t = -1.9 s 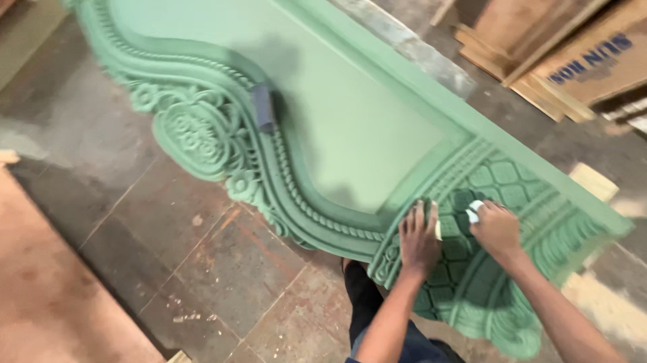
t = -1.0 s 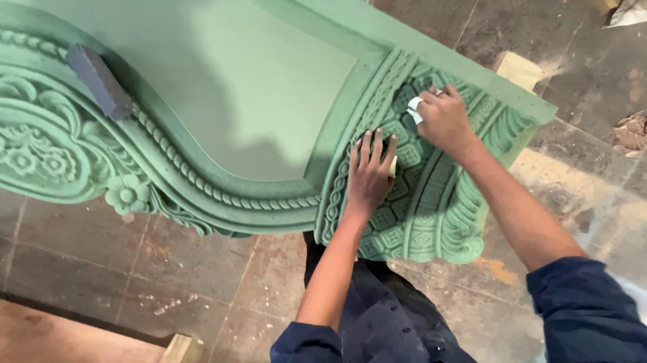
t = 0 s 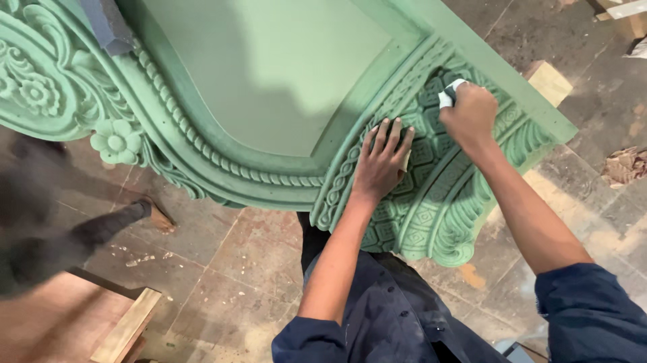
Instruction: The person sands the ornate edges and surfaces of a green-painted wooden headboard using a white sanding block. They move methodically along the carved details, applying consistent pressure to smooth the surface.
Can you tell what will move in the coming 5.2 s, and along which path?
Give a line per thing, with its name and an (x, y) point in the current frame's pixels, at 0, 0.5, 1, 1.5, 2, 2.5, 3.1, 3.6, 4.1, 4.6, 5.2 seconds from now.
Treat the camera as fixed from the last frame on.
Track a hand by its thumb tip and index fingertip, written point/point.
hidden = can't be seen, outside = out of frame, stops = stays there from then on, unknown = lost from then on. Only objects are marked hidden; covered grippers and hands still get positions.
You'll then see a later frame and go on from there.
small dark grey sandpaper piece: (451, 93) (447, 94) (446, 84) (453, 88) (439, 101) (455, 90) (477, 112) (477, 120) (476, 117) (476, 109) (488, 101)
left hand: (403, 153)/(411, 127) (400, 161)/(411, 130) (402, 162)/(412, 129) (405, 159)/(413, 130) (404, 167)/(415, 131) (408, 161)/(417, 130) (416, 163)/(422, 138) (425, 131)/(440, 95) (422, 120)/(435, 88) (414, 119)/(429, 86) (414, 119)/(430, 84)
right hand: (442, 98)/(452, 99) (445, 101)/(453, 103) (443, 91)/(450, 93) (446, 92)/(454, 92) (433, 99)/(441, 99) (452, 98)/(459, 99) (468, 117)/(476, 117) (472, 119)/(478, 119) (475, 121)/(481, 122) (481, 115)/(477, 111) (488, 105)/(486, 101)

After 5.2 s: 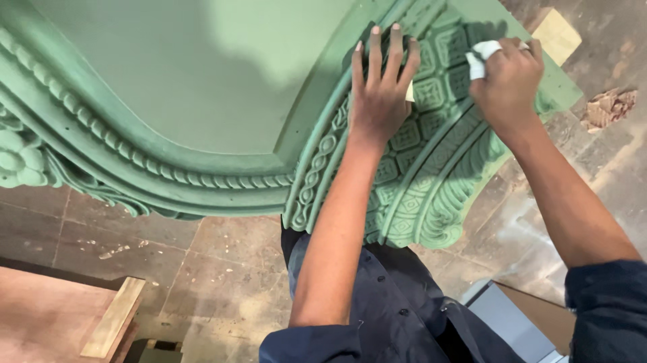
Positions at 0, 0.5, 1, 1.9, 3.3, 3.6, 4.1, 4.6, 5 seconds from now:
small dark grey sandpaper piece: (478, 56) (479, 48) (476, 33) hidden hidden hidden (490, 41) hidden hidden
left hand: (392, 82)/(411, 39) (394, 86)/(413, 41) (398, 86)/(414, 41) (393, 81)/(408, 38) (404, 77)/(412, 34) (401, 74)/(408, 32) (396, 71)/(406, 34) stops
right hand: (477, 61)/(475, 57) (477, 61)/(481, 57) (471, 53)/(481, 50) (486, 61)/(485, 52) (463, 27)/(456, 16) (470, 34)/(467, 27) (481, 55)/(477, 44) (478, 110)/(474, 101) (485, 106)/(476, 99)

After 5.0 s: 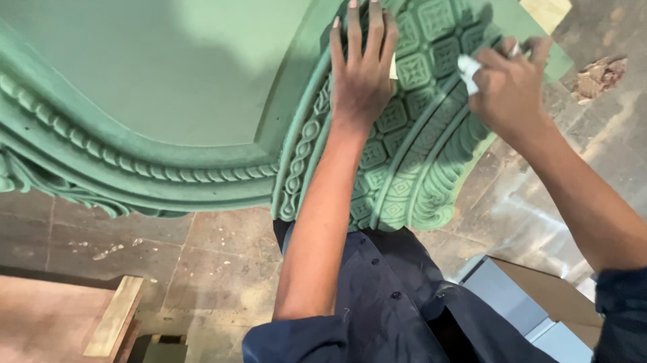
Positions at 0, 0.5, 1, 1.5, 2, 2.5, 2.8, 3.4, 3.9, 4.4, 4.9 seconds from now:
small dark grey sandpaper piece: hidden hidden (410, 111) (340, 137) (327, 33) (336, 31) (341, 30) (357, 25) (371, 20) hidden hidden
left hand: (378, 53)/(384, 10) (375, 57)/(381, 11) (374, 51)/(370, 9) (354, 116)/(371, 107) (340, 79)/(362, 69) (343, 81)/(366, 80) (361, 81)/(373, 77) (356, 83)/(370, 87) (352, 81)/(369, 77) (355, 68)/(361, 81) (353, 74)/(366, 83)
right hand: (473, 82)/(463, 75) (480, 64)/(475, 51) (425, 104)/(430, 79) (365, 119)/(400, 95) (371, 113)/(403, 104) (374, 110)/(404, 99) (368, 110)/(402, 95) (364, 104)/(394, 94) (354, 114)/(395, 91) (359, 112)/(393, 93) (357, 111)/(389, 95)

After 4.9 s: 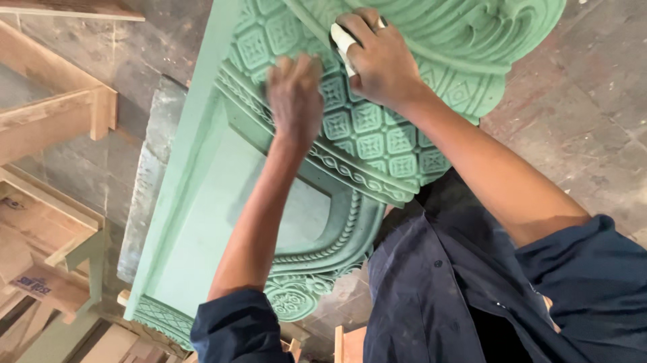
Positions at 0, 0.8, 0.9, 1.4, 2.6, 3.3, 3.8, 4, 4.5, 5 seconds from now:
small dark grey sandpaper piece: hidden hidden hidden hidden hidden (295, 169) (303, 142) (306, 131) (315, 100) (336, 107)
left hand: (314, 89)/(323, 76) (315, 117)/(320, 100) (322, 118)/(324, 103) (327, 135)/(333, 112) (345, 153)/(353, 133) (318, 145)/(312, 122) (337, 153)/(340, 129) (348, 122)/(349, 96) (363, 88)/(364, 65) (371, 86)/(376, 70)
right hand: (357, 76)/(343, 42) (346, 64)/(336, 39) (345, 64)/(335, 38) (350, 67)/(340, 40) (357, 61)/(353, 46) (354, 53)/(353, 42) (363, 65)/(355, 43) (402, 84)/(384, 56) (413, 96)/(399, 49) (408, 92)/(389, 49)

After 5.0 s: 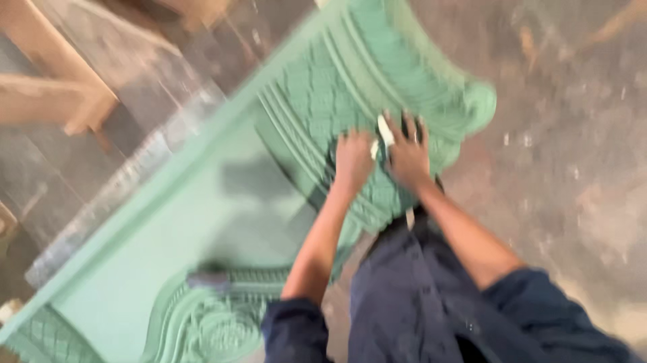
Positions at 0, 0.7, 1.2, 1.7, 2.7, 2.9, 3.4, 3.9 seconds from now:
small dark grey sandpaper piece: (335, 153) (334, 152) (340, 175) (331, 166) (333, 194) (339, 189) (346, 196) (354, 204)
left hand: (365, 145)/(371, 135) (370, 148)/(372, 134) (372, 174)/(374, 155) (371, 169)/(376, 155) (363, 202)/(364, 178) (366, 193)/(358, 171) (378, 189)/(367, 174) (375, 191)/(364, 178)
right hand: (389, 159)/(382, 124) (391, 159)/(384, 123) (392, 158)/(385, 124) (395, 157)/(386, 127) (394, 159)/(384, 130) (397, 153)/(390, 125) (387, 142)/(387, 116) (378, 144)/(381, 116)

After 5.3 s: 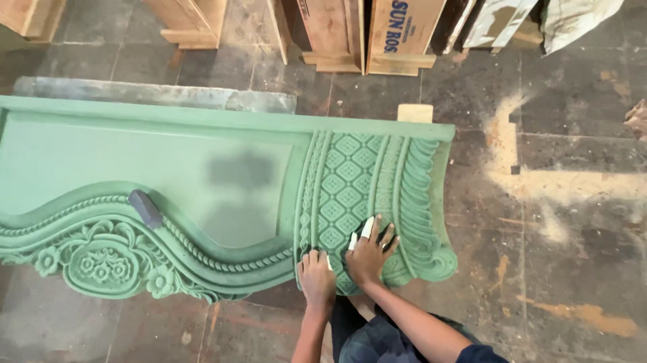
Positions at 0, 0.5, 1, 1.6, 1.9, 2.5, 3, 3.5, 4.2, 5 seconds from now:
left hand: (324, 262)/(323, 253) (330, 264)/(329, 257) (332, 265)/(331, 255) (336, 263)/(335, 253) (337, 264)/(337, 256) (337, 270)/(338, 265) (336, 269)/(336, 264) (334, 269)/(332, 261) (332, 287)/(333, 276) (325, 288)/(324, 275)

